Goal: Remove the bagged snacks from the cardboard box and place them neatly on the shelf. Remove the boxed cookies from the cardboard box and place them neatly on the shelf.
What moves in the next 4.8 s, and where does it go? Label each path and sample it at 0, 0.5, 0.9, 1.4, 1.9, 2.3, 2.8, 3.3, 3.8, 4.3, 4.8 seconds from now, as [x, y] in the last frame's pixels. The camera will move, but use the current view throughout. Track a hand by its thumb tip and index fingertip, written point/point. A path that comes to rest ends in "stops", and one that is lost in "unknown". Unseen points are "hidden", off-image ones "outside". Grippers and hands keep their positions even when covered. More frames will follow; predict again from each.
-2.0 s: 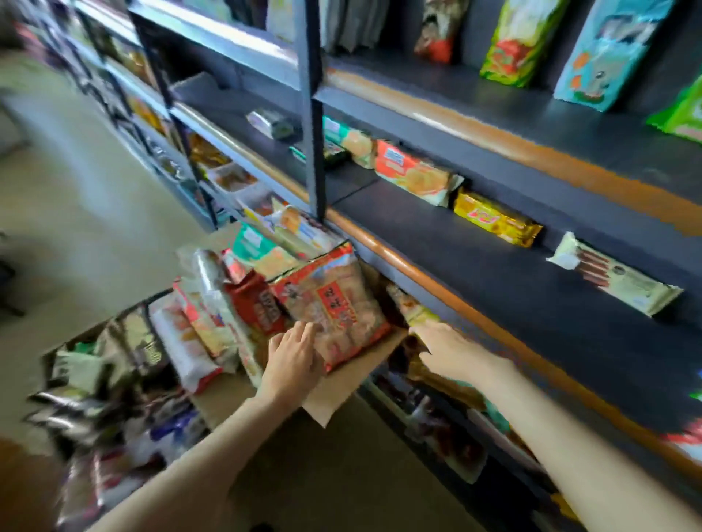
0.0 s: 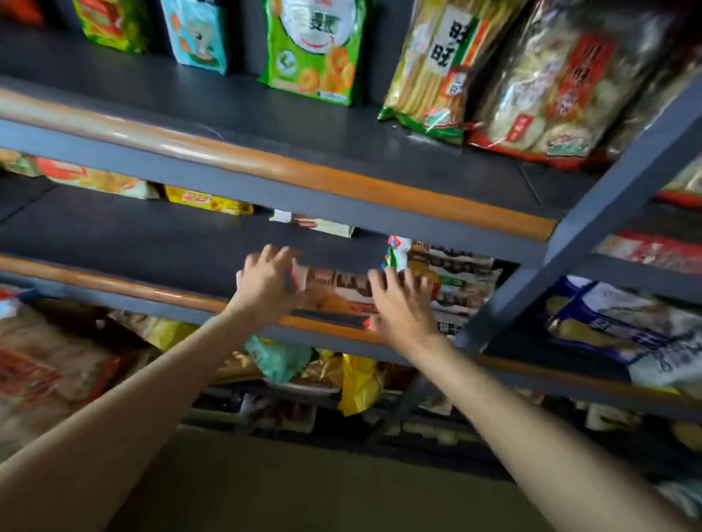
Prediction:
white biscuit roll with red ends: [346, 292] [439, 291] [426, 304] stops
orange and cream biscuit pack: outside outside outside outside outside outside outside [41, 197] [84, 190] [76, 193] [76, 193]
left hand: [317, 292]/[300, 252] [403, 296]/[391, 286] [190, 363]/[197, 346] outside outside outside outside outside [61, 217]/[63, 199] outside outside
right hand: [382, 332]/[381, 284] [434, 300]/[426, 270] [262, 334]/[247, 299] outside outside outside outside [43, 213]/[62, 182] [96, 187]/[101, 169] outside outside

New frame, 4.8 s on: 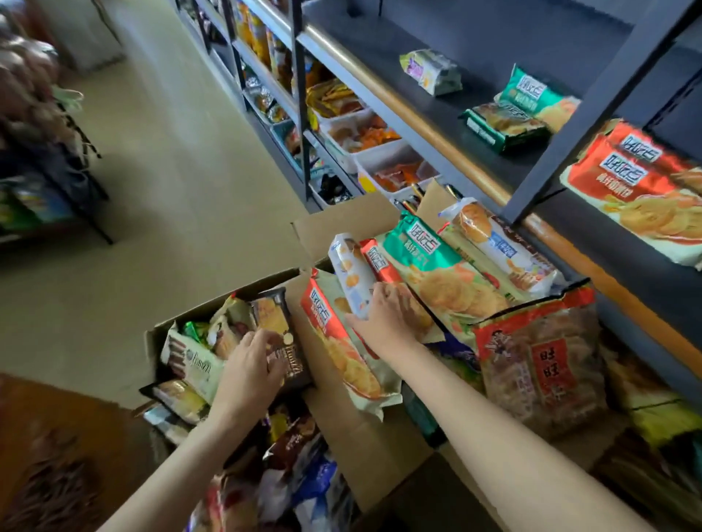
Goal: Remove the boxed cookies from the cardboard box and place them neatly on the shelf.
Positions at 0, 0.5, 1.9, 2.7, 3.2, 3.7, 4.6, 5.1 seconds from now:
white biscuit roll with blue ends: [356, 280] [459, 290] outside outside hidden hidden hidden hidden
orange and cream biscuit pack: [346, 346] [346, 346] [346, 346] [346, 346] [346, 346] [346, 346] [334, 350] [579, 267]
left hand: [279, 353]/[280, 335] [393, 318]/[416, 230] outside outside outside [408, 397]/[405, 364] [278, 373]/[273, 346] [485, 178]/[451, 186]
right hand: [347, 309]/[378, 277] [487, 300]/[496, 256] outside outside outside [541, 393]/[515, 350] [328, 350]/[339, 311] [568, 284]/[558, 228]

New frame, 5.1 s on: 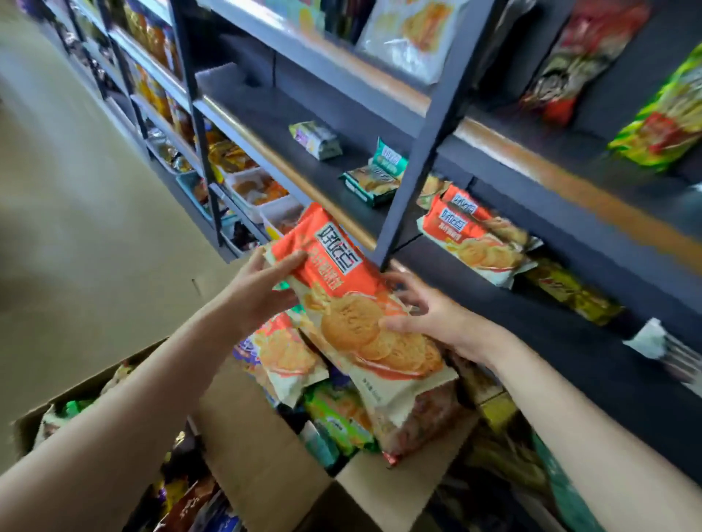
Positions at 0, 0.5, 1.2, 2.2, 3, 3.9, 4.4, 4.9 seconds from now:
orange and cream biscuit pack: [356, 318] [493, 270] [463, 238] stops
green and cream biscuit pack: [327, 311] [327, 311] [327, 311] [303, 252] [480, 280] [449, 263] stops
orange and cream biscuit pack: [285, 356] [285, 356] [285, 356] [285, 356] [285, 356] [285, 356] [275, 344] [348, 313]
left hand: [314, 253]/[307, 252] [435, 261]/[438, 244] [343, 284]/[354, 275] [256, 338]/[242, 315] [438, 279]/[436, 272] [304, 293]/[311, 281] [236, 360]/[233, 351] [325, 289]/[324, 288]
right hand: [378, 324]/[374, 282] [506, 290]/[514, 264] [423, 264]/[421, 244] [307, 258]/[321, 239] [513, 305]/[523, 275] [364, 275]/[361, 267] [273, 353]/[291, 315] [368, 327]/[369, 294]

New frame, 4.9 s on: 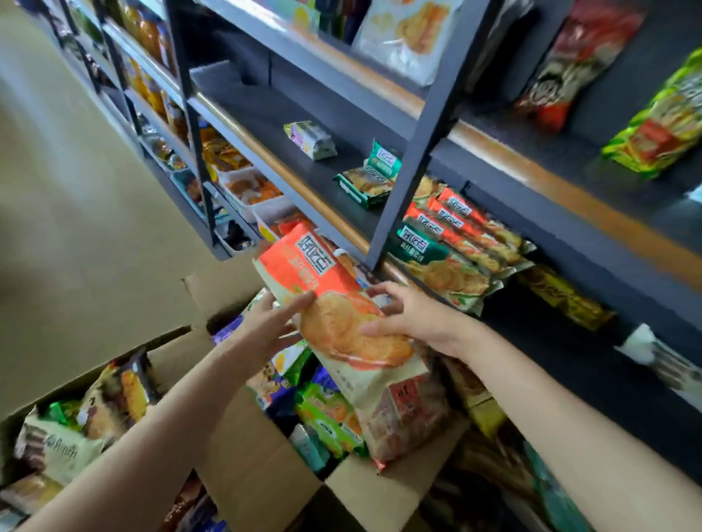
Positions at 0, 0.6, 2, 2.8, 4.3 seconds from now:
orange and cream biscuit pack: [335, 318] [457, 276] [431, 274] stops
red rice cracker bag: [406, 411] [406, 411] [396, 390] [571, 258] hidden
left hand: [312, 294]/[311, 293] [422, 283]/[421, 256] [319, 319]/[331, 312] [499, 293]/[463, 267] unknown
right hand: [354, 333]/[356, 299] [481, 296]/[479, 268] [377, 341]/[370, 320] outside unknown

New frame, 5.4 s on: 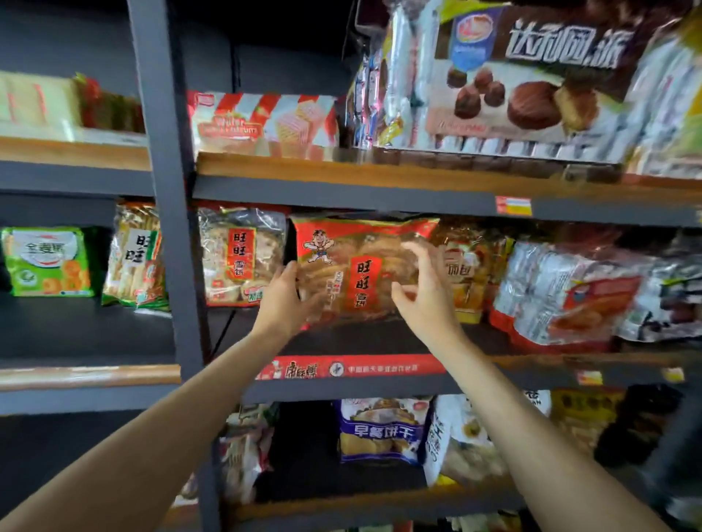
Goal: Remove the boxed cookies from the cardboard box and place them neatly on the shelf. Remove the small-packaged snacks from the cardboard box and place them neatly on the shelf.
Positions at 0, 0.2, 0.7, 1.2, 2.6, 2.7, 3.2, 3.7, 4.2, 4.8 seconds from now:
left hand: [323, 293]/[308, 273] [322, 297]/[307, 262] [313, 295]/[324, 257] [141, 377]/[161, 348] outside outside outside outside outside outside
right hand: [395, 280]/[398, 243] [394, 289]/[388, 242] [377, 308]/[356, 255] [211, 299]/[185, 271] outside outside outside outside outside outside

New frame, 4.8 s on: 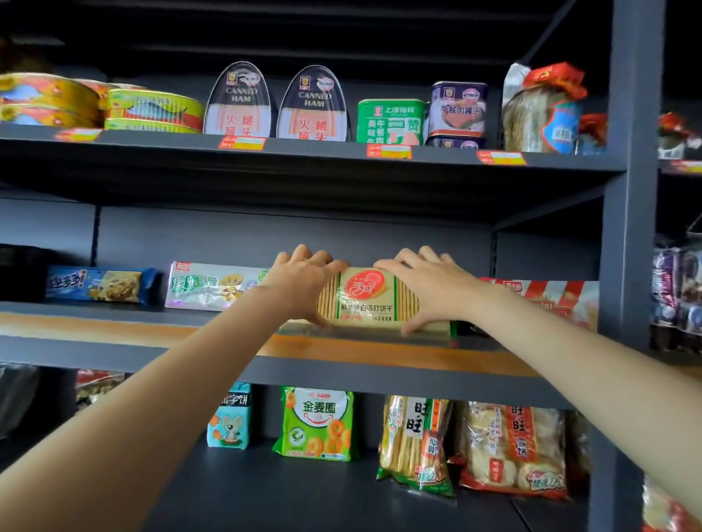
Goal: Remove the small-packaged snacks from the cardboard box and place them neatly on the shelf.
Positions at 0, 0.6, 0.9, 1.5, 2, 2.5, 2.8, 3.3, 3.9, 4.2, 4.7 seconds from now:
pale green soda cracker pack: [365, 298] [386, 290] [386, 290] [386, 290] [386, 290] [386, 290] [386, 290] [386, 290] hidden hidden hidden
left hand: [337, 324]/[353, 255] [227, 319]/[246, 296] outside outside outside outside outside outside outside outside outside
right hand: [393, 330]/[371, 258] [317, 304]/[298, 269] outside outside outside outside outside outside outside outside outside

